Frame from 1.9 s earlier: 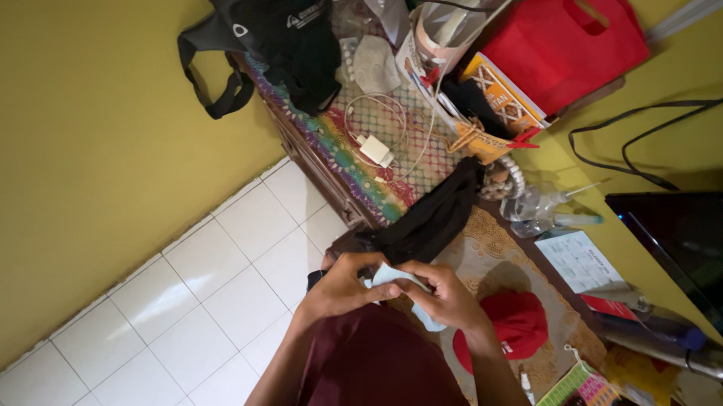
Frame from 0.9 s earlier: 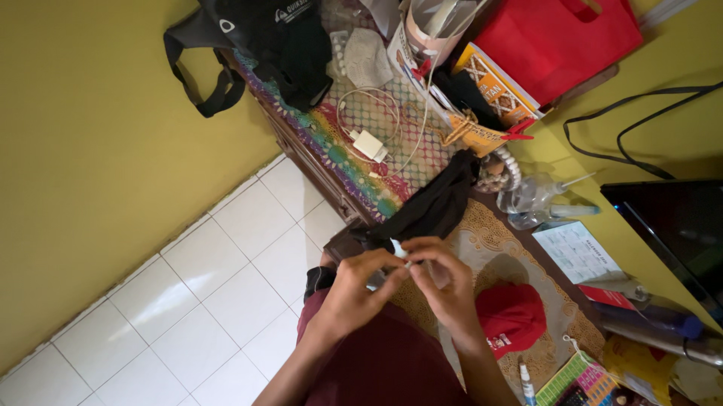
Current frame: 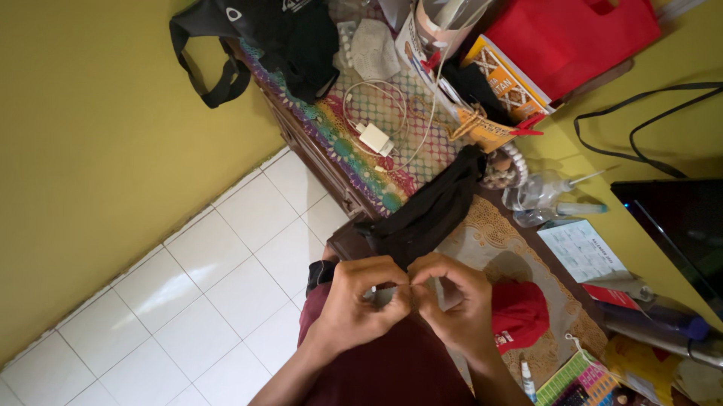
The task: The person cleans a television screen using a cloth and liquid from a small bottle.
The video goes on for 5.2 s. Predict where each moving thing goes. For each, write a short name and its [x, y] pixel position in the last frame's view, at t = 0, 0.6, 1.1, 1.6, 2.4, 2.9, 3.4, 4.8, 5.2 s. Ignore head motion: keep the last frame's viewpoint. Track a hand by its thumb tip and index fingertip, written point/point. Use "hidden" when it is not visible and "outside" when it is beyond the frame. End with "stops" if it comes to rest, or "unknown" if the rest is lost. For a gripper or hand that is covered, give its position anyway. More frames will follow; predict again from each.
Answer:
light blue cleaning cloth: [386, 295] [380, 292] [383, 293] [400, 284] [399, 282] [407, 283] [403, 302] [416, 296] [417, 302]
left hand: [402, 294]/[403, 290] [406, 289]/[402, 295] [405, 291]/[403, 293] [410, 291]/[407, 296] [415, 296]/[414, 285] [418, 308]/[414, 296] [422, 312]/[418, 301] [415, 308]/[413, 294] [409, 306]/[409, 294]
right hand: [414, 284]/[415, 283] [415, 286]/[417, 281] [414, 284]/[418, 282] [420, 286]/[423, 279] [426, 290]/[428, 281] [420, 299]/[424, 295] [425, 304]/[431, 303] [433, 292]/[428, 274] [427, 294]/[427, 291]

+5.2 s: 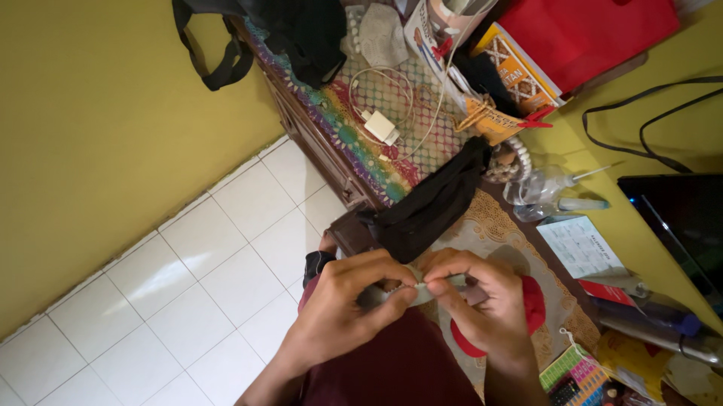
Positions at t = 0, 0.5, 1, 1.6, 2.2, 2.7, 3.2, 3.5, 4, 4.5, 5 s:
light blue cleaning cloth: [418, 292] [416, 293] [410, 292] [407, 295] [417, 287] [415, 277] [408, 290] [413, 285] [415, 297] [432, 308] [418, 280]
left hand: [410, 296]/[410, 284] [414, 295]/[415, 284] [418, 305]/[420, 295] [424, 307]/[423, 299] [421, 294]/[422, 280] [420, 283]/[417, 275] [428, 296]/[429, 291] [428, 293]/[426, 287] [431, 297]/[430, 290] [429, 302]/[432, 298] [427, 299]/[427, 291]
right hand: [428, 285]/[428, 281] [426, 292]/[428, 279] [429, 301]/[434, 293] [427, 313]/[439, 295] [431, 283]/[435, 278] [429, 280]/[435, 268] [431, 287]/[440, 282] [434, 290]/[441, 280] [444, 287]/[446, 287] [460, 289]/[450, 290] [436, 296]/[443, 289]

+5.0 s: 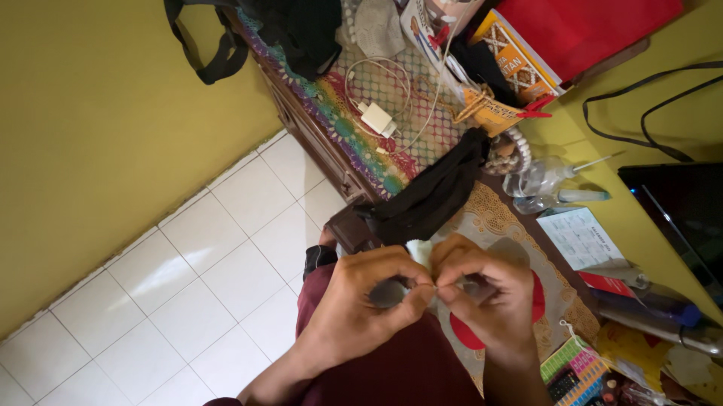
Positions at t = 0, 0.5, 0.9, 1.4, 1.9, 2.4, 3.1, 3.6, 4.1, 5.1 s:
light blue cleaning cloth: [416, 276] [413, 277] [410, 274] [405, 276] [419, 275] [411, 277] [411, 291] [416, 290] [425, 293] [422, 318]
left hand: [425, 295]/[425, 287] [426, 298]/[428, 286] [420, 287]/[418, 278] [416, 283]/[416, 275] [418, 276]/[413, 264] [422, 275]/[417, 262] [419, 258]/[422, 248] [424, 254]/[424, 247] [433, 252]/[434, 249] [427, 273]/[435, 273]
right hand: [434, 292]/[441, 285] [437, 290]/[441, 280] [428, 281]/[428, 275] [428, 275]/[427, 266] [451, 256]/[451, 251] [437, 264]/[436, 260] [429, 267]/[427, 262] [440, 261]/[438, 260] [432, 296]/[428, 285] [464, 302]/[446, 319]

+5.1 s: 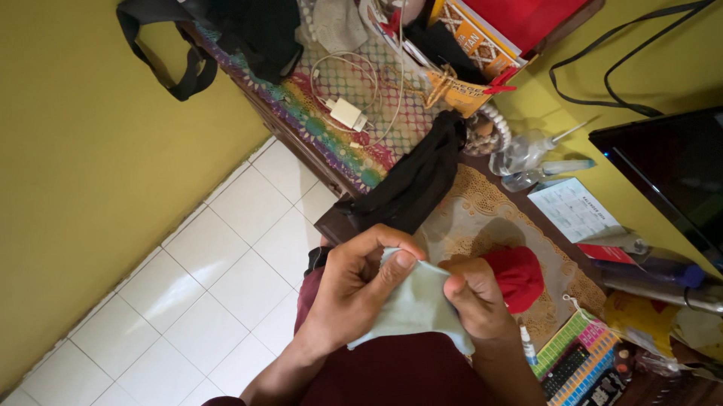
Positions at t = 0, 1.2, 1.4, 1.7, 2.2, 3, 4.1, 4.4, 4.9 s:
light blue cleaning cloth: [413, 304] [489, 317] [519, 334] [552, 353] [574, 334] [521, 291] [640, 163] [589, 176] [622, 157]
left hand: [409, 258]/[419, 258] [496, 265]/[496, 270] [525, 286]/[525, 291] [556, 318]/[558, 321] [562, 333]/[560, 316] [491, 285]/[495, 273] [432, 246]/[441, 245] [431, 235]/[440, 235] [428, 227]/[438, 229]
right hand: [455, 283]/[441, 303] [486, 337]/[476, 320] [520, 347]/[509, 326] [566, 336]/[553, 325] [581, 330]/[575, 314] [522, 297]/[527, 286] [624, 160]/[633, 169] [579, 171]/[592, 176] [619, 143]/[628, 156]

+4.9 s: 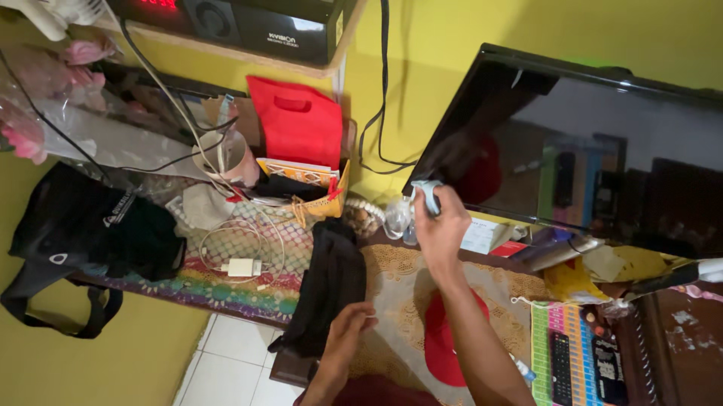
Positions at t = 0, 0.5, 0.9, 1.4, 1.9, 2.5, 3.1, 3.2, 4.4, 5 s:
light blue cleaning cloth: [427, 195] [437, 183] [475, 137] [502, 85] [461, 134] [415, 205] [420, 214] [431, 213] [535, 280] [401, 360]
left hand: [361, 314]/[371, 310] [359, 309]/[372, 307] [360, 306]/[371, 303] [360, 306]/[370, 301] [366, 305]/[375, 302] [369, 307]/[380, 304] [373, 307]/[386, 304] [373, 305]/[385, 304] [385, 311]/[396, 313] [398, 343]/[397, 338]
right hand: [418, 188]/[430, 192] [430, 175]/[441, 177] [469, 123]/[482, 123] [491, 81]/[512, 76] [452, 137]/[459, 122] [412, 209]/[416, 196] [418, 214]/[426, 206] [424, 214]/[434, 207] [527, 277]/[534, 276] [435, 355]/[431, 341]

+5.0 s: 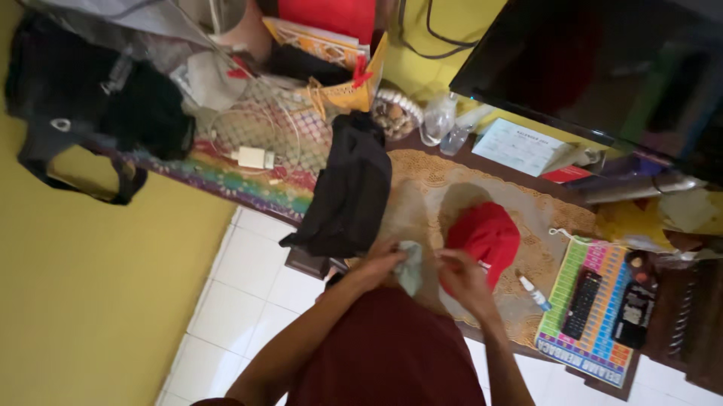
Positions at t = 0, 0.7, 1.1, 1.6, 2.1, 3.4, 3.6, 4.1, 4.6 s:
light blue cleaning cloth: [409, 266] [397, 253] [404, 248] stops
small white and blue spray bottle: [534, 293] [514, 290] [474, 285] [448, 295] [438, 294] [429, 210] [441, 204] [548, 247] [458, 238]
left hand: [409, 251]/[410, 245] [399, 258]/[390, 234] [459, 277]/[478, 266] [447, 297]/[453, 277] [443, 294]/[440, 277] [291, 193]/[292, 182] [312, 208]/[316, 204] [375, 215]/[386, 220] [396, 225]/[401, 231]
right hand: [445, 268]/[443, 255] [510, 288]/[511, 280] [480, 283]/[438, 298] [453, 298]/[424, 307] [443, 295]/[414, 318] [424, 214]/[426, 211] [440, 207]/[437, 206] [552, 270]/[544, 258] [463, 243]/[452, 229]

